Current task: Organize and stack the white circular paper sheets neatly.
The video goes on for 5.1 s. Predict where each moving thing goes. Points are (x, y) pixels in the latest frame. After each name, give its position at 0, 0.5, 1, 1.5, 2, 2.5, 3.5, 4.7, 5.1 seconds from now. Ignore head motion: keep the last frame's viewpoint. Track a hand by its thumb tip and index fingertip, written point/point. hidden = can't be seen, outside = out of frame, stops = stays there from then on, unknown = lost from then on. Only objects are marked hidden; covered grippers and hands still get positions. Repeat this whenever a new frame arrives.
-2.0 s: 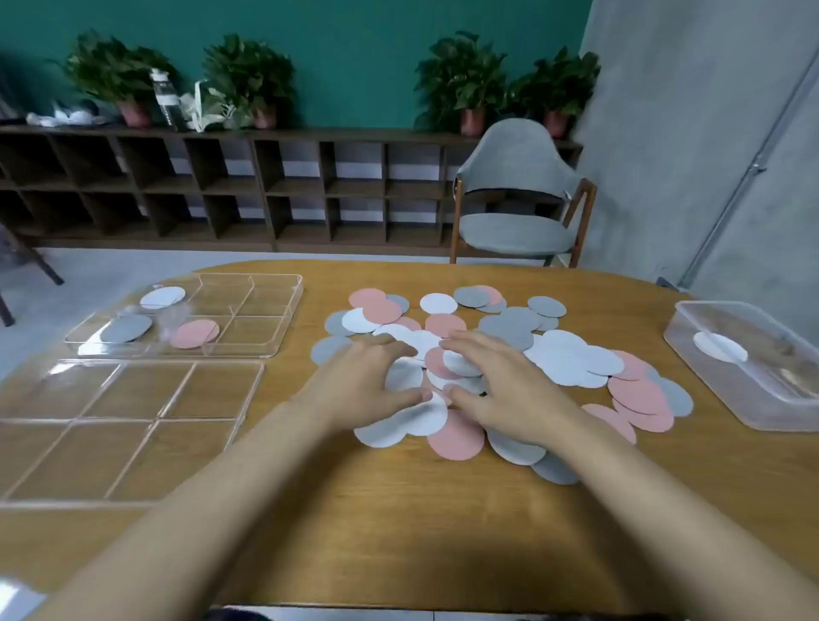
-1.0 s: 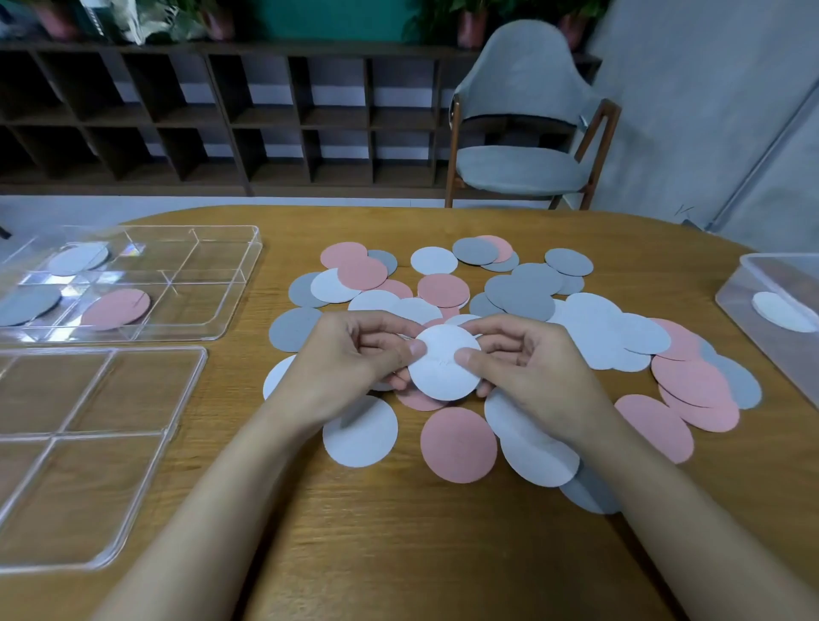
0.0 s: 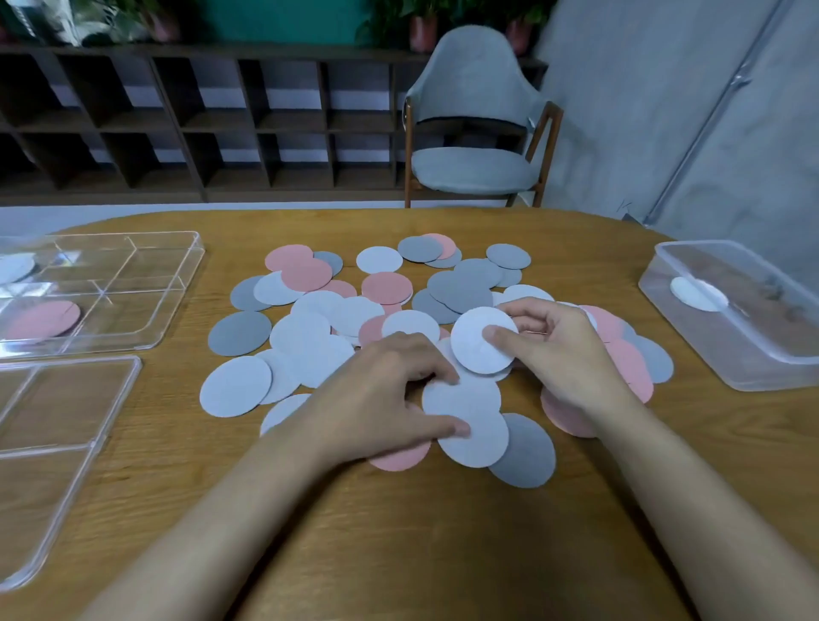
stack of white paper circles: (484, 341) (480, 331) (439, 362) (448, 352) (478, 340) (460, 365) (490, 345) (497, 339) (494, 339)
white paper circle: (461, 399) (453, 354) (432, 364) hidden hidden hidden hidden hidden hidden
white paper circle: (475, 435) (475, 435) (475, 435) (475, 435) (468, 416) (443, 358) hidden hidden hidden
white paper circle: (411, 330) (411, 330) (411, 330) (411, 330) (411, 330) (411, 330) (411, 330) (414, 331) (419, 349)
left hand: (470, 430)/(456, 381) (429, 333)/(432, 355) (428, 325)/(416, 340) (436, 344)/(430, 321) (484, 448)/(470, 411) (421, 327)/(400, 353) (475, 419)/(463, 348) (440, 369)/(418, 331) (436, 341)/(434, 346)
right hand: (490, 330)/(487, 315) (497, 326)/(491, 307) (458, 350)/(446, 332) (465, 349)/(452, 329) (493, 337)/(484, 319) (477, 339)/(449, 332) (503, 331)/(482, 313) (516, 328)/(492, 307) (511, 328)/(489, 305)

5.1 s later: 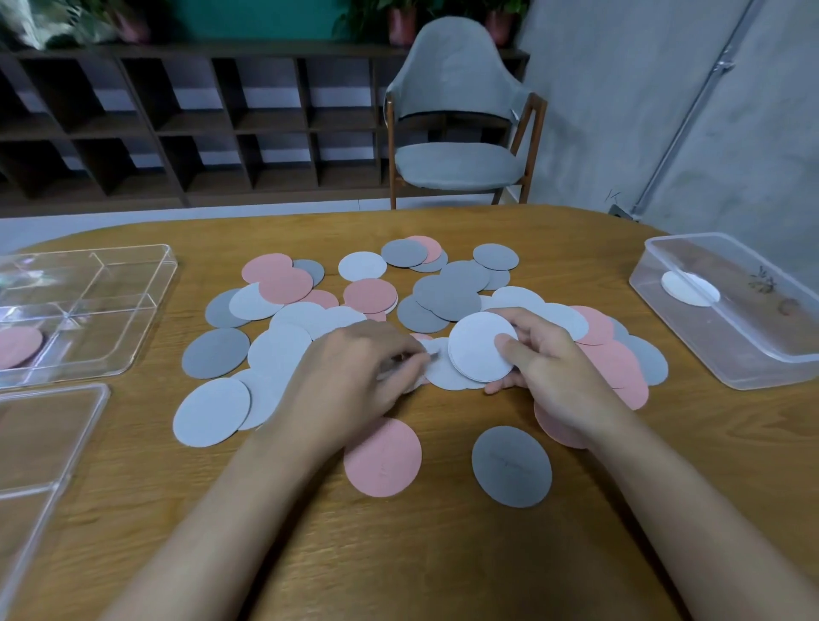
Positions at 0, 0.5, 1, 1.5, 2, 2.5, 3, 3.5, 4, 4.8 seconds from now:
stack of white paper circles: (482, 347) (466, 351) (468, 351) (479, 357) (498, 348) (499, 349) (478, 361) (464, 362) (440, 360) (454, 331)
white paper circle: (404, 362) (463, 349) hidden hidden hidden hidden hidden hidden hidden hidden
left hand: (421, 354)/(420, 359) (438, 326)/(439, 333) (490, 393)/(461, 322) (486, 396)/(478, 322) (465, 393)/(455, 334) (433, 349)/(432, 348) (440, 338)/(432, 356) (478, 416)/(467, 335) (451, 394)/(455, 303) (388, 350)/(389, 357)
right hand: (500, 335)/(477, 311) (493, 326)/(463, 320) (487, 336)/(462, 316) (492, 350)/(473, 315) (515, 346)/(501, 310) (519, 345)/(502, 311) (501, 347)/(475, 321) (498, 352)/(463, 327) (454, 347)/(429, 311) (474, 328)/(457, 292)

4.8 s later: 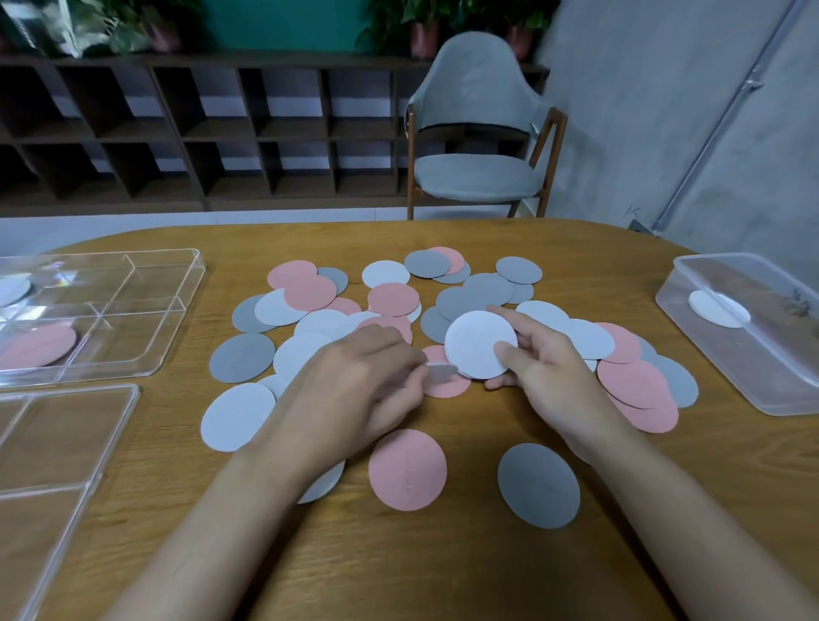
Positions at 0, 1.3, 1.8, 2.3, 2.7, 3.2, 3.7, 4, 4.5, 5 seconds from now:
stack of white paper circles: (480, 344) (410, 368) (400, 341) (414, 344) (415, 344) (399, 361) (387, 358) (382, 370) (378, 367) (342, 382)
white paper circle: hidden hidden (337, 396) (329, 383) (316, 368) (336, 342) (375, 355) hidden hidden hidden
left hand: (417, 363)/(417, 369) (426, 397)/(415, 301) (356, 418)/(346, 356) (334, 408)/(335, 375) (345, 389)/(315, 367) (353, 369)/(339, 313) (375, 395)/(348, 346) (390, 412)/(370, 352) (387, 421)/(372, 328) (251, 436)/(244, 393)
right hand: (500, 343)/(484, 306) (426, 359)/(406, 333) (423, 339)/(408, 312) (432, 344)/(423, 315) (436, 342)/(424, 314) (417, 355)/(409, 317) (418, 346)/(387, 322) (401, 356)/(381, 328) (391, 359)/(378, 325) (355, 376)/(335, 331)

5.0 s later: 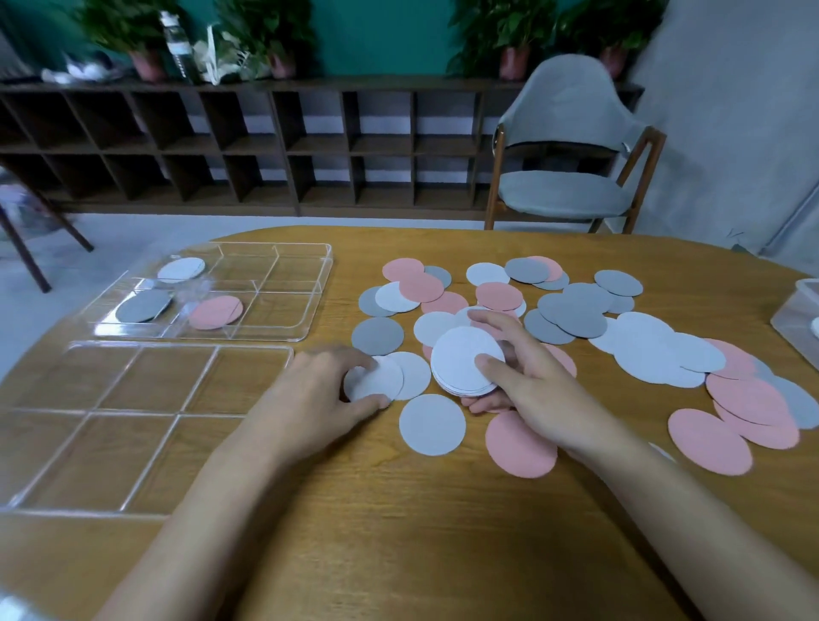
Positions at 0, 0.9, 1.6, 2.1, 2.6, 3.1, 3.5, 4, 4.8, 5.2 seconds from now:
stack of white paper circles: (467, 361) (463, 362) (452, 366) (465, 368) (450, 382) (449, 490) (474, 481) (477, 476) (482, 469) (479, 467)
white paper circle: (374, 380) (456, 362) hidden hidden hidden hidden hidden hidden hidden hidden
white paper circle: (433, 424) (433, 424) (433, 424) (433, 424) (433, 424) (433, 424) (433, 424) (436, 421) (477, 454) hidden
left hand: (386, 398)/(377, 363) (468, 396)/(455, 349) (464, 400)/(448, 346) (470, 398)/(452, 339) (471, 418)/(452, 337) (473, 554)/(459, 440) (475, 537)/(458, 442) (424, 447)/(438, 417) (442, 471)/(450, 458) (421, 399)/(410, 373)
right hand: (479, 357)/(464, 317) (483, 352)/(459, 324) (481, 399)/(459, 324) (481, 377)/(472, 346) (484, 407)/(462, 343) (473, 529)/(455, 440) (480, 540)/(460, 439) (480, 532)/(470, 434) (477, 515)/(477, 401) (480, 515)/(467, 424)

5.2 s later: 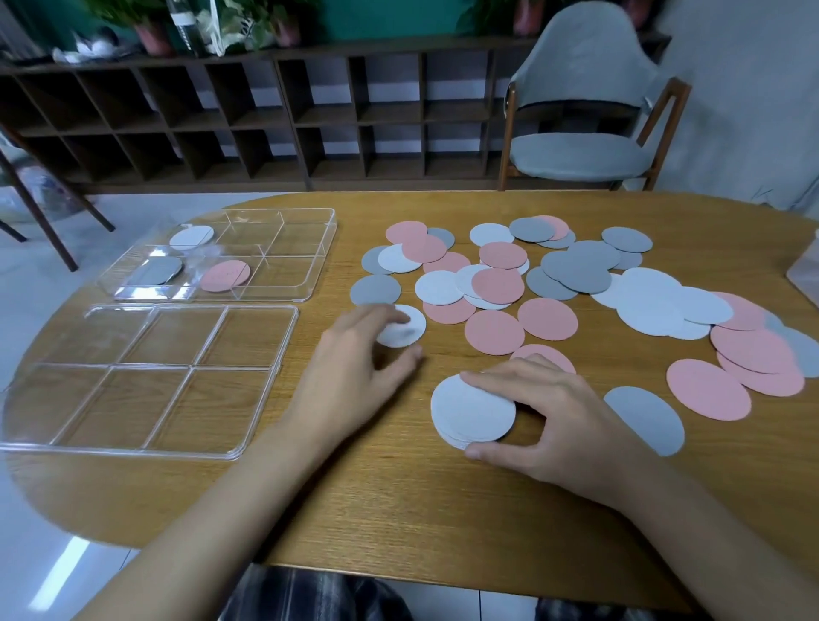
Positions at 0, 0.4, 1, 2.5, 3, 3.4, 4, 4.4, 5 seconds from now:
stack of white paper circles: (472, 411) (472, 411) (470, 405) (494, 367) stops
white paper circle: (399, 325) (399, 321) (463, 397) hidden hidden hidden hidden hidden hidden
white paper circle: (439, 287) (439, 287) (439, 287) (438, 288) (483, 353) hidden hidden hidden hidden
left hand: (418, 350)/(408, 326) (405, 326)/(388, 335) (450, 425)/(463, 402) (459, 299)/(430, 279) (482, 379)/(472, 345) (469, 291)/(461, 279) (504, 285)/(503, 258) (496, 299)/(481, 273) (475, 301)/(467, 276)
right hand: (471, 454)/(462, 372) (469, 462)/(460, 373) (468, 453)/(473, 344) (488, 400)/(482, 336) (491, 405)/(506, 311) (494, 396)/(490, 329) stops

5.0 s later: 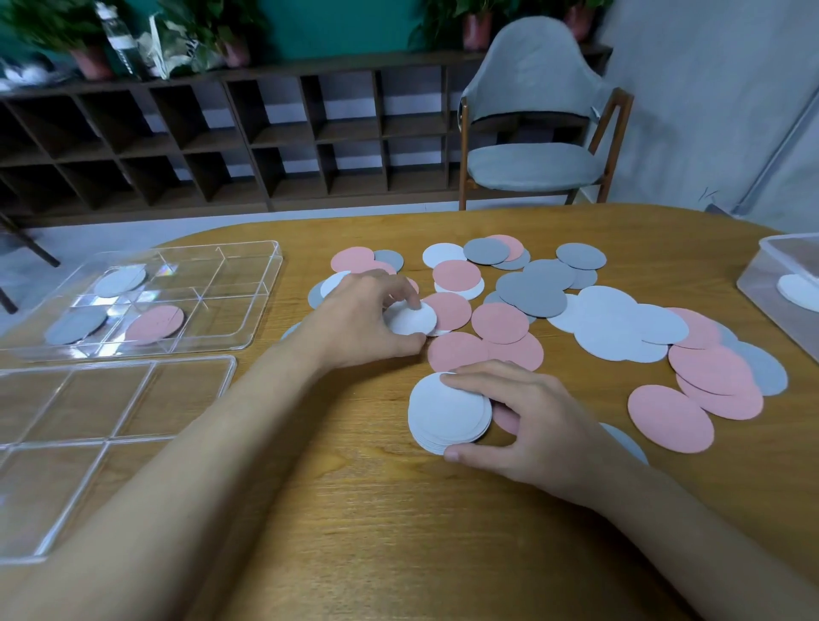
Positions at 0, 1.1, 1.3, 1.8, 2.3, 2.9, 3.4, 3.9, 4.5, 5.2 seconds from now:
white paper circle: hidden (428, 317) (419, 323) (416, 324) (430, 330) (418, 390) (448, 401) hidden hidden hidden
white paper circle: (340, 286) (340, 286) (340, 286) (340, 286) (340, 286) (340, 286) (340, 286) (350, 290) (372, 331) (444, 404)
left hand: (426, 339)/(417, 310) (443, 332)/(428, 302) (431, 322)/(411, 326) (433, 339)/(421, 319) (395, 322)/(399, 322) (391, 380)/(406, 371) (431, 394)/(426, 403) (365, 299)/(350, 281) (357, 306)/(358, 322) (425, 364)/(425, 385)
right hand: (446, 449)/(441, 370) (450, 449)/(445, 375) (450, 448)/(445, 375) (449, 451)/(444, 375) (449, 449)/(444, 376) (449, 450)/(453, 377) (453, 453)/(452, 369) (450, 447)/(452, 378) (450, 448)/(453, 379) (451, 456)/(456, 354)

